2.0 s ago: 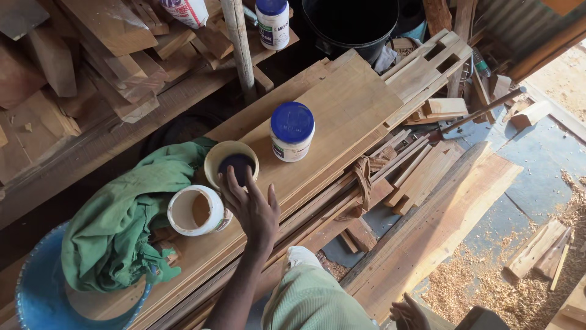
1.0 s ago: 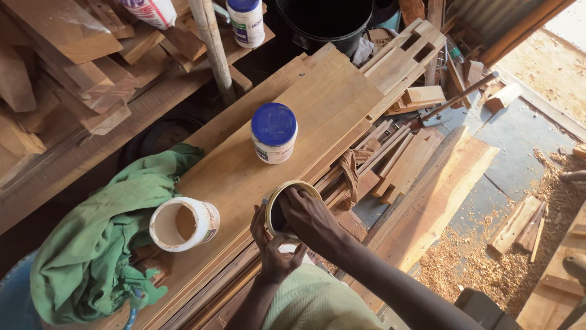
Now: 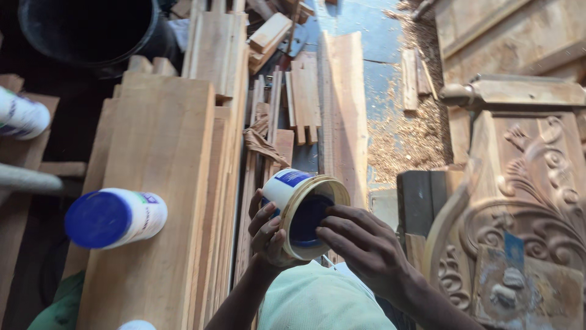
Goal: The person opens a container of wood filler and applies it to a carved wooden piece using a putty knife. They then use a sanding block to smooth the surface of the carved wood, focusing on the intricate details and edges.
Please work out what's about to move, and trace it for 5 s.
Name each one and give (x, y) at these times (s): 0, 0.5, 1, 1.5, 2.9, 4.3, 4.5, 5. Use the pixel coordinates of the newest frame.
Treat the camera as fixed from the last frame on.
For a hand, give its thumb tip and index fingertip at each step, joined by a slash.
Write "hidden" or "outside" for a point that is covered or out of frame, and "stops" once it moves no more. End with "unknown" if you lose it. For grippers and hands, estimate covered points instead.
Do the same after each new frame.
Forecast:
open cream plastic tub with blue label: (304, 209) (434, 259) (452, 311) outside (456, 324) (349, 250) (275, 222) hidden
loose round blue lid: (309, 220) (443, 277) (469, 323) outside outside (351, 268) (284, 233) hidden
left hand: (324, 246)/(284, 231) (424, 298)/(437, 288) outside outside outside/(459, 321) (366, 271)/(331, 266) (323, 244)/(290, 229) (354, 229)/(329, 200)
right hand: (334, 252)/(321, 227) (455, 315)/(452, 292) outside outside outside (368, 284)/(357, 269) (348, 289)/(349, 260) (494, 213)/(503, 202)

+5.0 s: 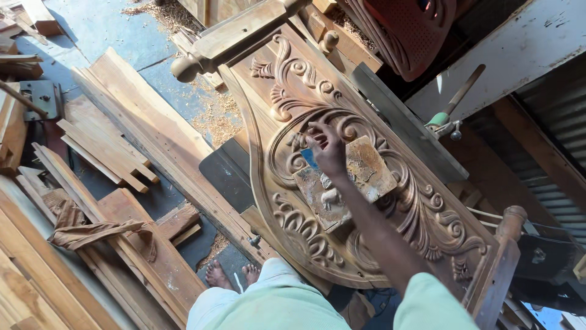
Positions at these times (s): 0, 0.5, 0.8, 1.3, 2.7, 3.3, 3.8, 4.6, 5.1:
blue metal putty knife: (311, 159) (329, 164) (357, 195) (345, 205) (347, 210) (350, 211) (349, 215) (347, 216) (341, 223)
left hand: (204, 238)/(148, 236) (216, 243)/(164, 240) (292, 253)/(264, 214) (325, 238)/(310, 196) (322, 233)/(306, 194) stops
right hand: (306, 140)/(308, 126) (323, 165)/(318, 146) (361, 205)/(356, 196) (356, 218)/(348, 213) (365, 221)/(341, 205) (360, 223)/(353, 205) (351, 210)/(343, 205) (367, 232)/(340, 215) (363, 229)/(337, 216)

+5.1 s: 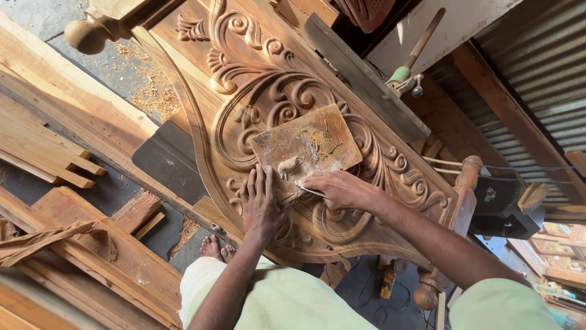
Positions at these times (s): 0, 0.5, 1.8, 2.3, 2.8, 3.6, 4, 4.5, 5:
blue metal putty knife: (310, 189) (325, 172) (308, 187) (315, 175) (316, 172) (307, 185) (311, 179) (313, 171) (316, 168)
right hand: (333, 191)/(305, 182) (333, 184)/(320, 167) (321, 204)/(302, 180) (320, 200)/(304, 176) (330, 182)/(315, 167) (319, 193)/(299, 178) (317, 202)/(304, 182) (328, 180)/(311, 168) (322, 177)/(310, 167)

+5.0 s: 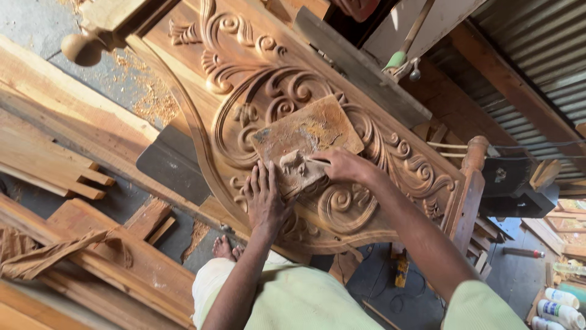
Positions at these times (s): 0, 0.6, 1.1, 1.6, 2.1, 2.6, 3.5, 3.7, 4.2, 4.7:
blue metal putty knife: (318, 161) (332, 178) (387, 267) (395, 287) (407, 290) (392, 287) (356, 257) (356, 256) (354, 253) (366, 251)
left hand: (295, 198)/(268, 162) (295, 199)/(267, 162) (293, 205)/(283, 185) (340, 259)/(337, 233) (340, 248)/(339, 228) (344, 255)/(350, 228) (353, 249)/(355, 229) (355, 250)/(357, 230) (352, 246)/(358, 233) (352, 244)/(358, 233)
right hand: (324, 169)/(312, 160) (337, 187)/(321, 166) (412, 273)/(387, 254) (411, 297)/(396, 279) (425, 298)/(406, 276) (404, 297)/(393, 268) (353, 259)/(364, 244) (354, 256)/(364, 242) (347, 260)/(354, 242) (362, 265)/(370, 242)

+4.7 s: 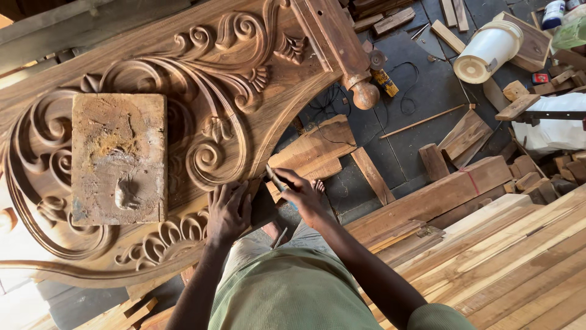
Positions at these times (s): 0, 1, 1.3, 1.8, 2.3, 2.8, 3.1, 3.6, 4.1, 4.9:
blue metal putty knife: (277, 181) (282, 193) (273, 193) (271, 195) (293, 189) (276, 182) (275, 191) (277, 187) (273, 177) (297, 199)
left hand: (249, 196)/(245, 181) (256, 203)/(249, 173) (255, 206)/(250, 174) (254, 210)/(243, 171) (244, 208)/(243, 176) (245, 206)/(244, 177) (245, 205)/(245, 177) (249, 206)/(249, 177) (259, 203)/(256, 177) (259, 202)/(249, 171)
right hand: (283, 195)/(275, 168) (286, 186)/(268, 173) (274, 182)/(263, 177) (269, 185)/(266, 179) (299, 187)/(283, 171) (285, 196)/(272, 171) (279, 205)/(268, 182) (285, 207)/(274, 184) (280, 193)/(268, 170) (300, 206)/(293, 181)

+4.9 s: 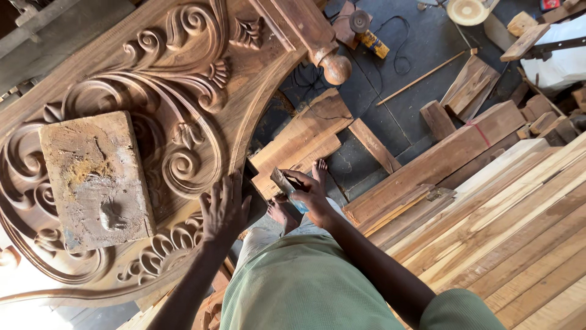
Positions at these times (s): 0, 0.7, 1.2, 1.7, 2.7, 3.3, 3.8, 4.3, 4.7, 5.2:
blue metal putty knife: (288, 189) (261, 188) (259, 185) (264, 190) (263, 174) (257, 208) (311, 192) (363, 181) (407, 135) (369, 152)
left hand: (251, 198)/(234, 170) (246, 208)/(224, 178) (235, 197)/(226, 169) (239, 201)/(229, 171) (235, 196)/(231, 172) (234, 194)/(230, 171) (266, 211)/(263, 199) (252, 192)/(244, 179) (273, 159)/(269, 150) (339, 169)/(346, 150)
right hand: (292, 196)/(282, 172) (266, 178)/(251, 168) (259, 173)/(249, 166) (262, 177)/(254, 172) (267, 186)/(255, 164) (266, 214)/(251, 199) (322, 190)/(307, 173) (374, 180)/(356, 165) (420, 128)/(395, 117) (378, 142)/(349, 137)

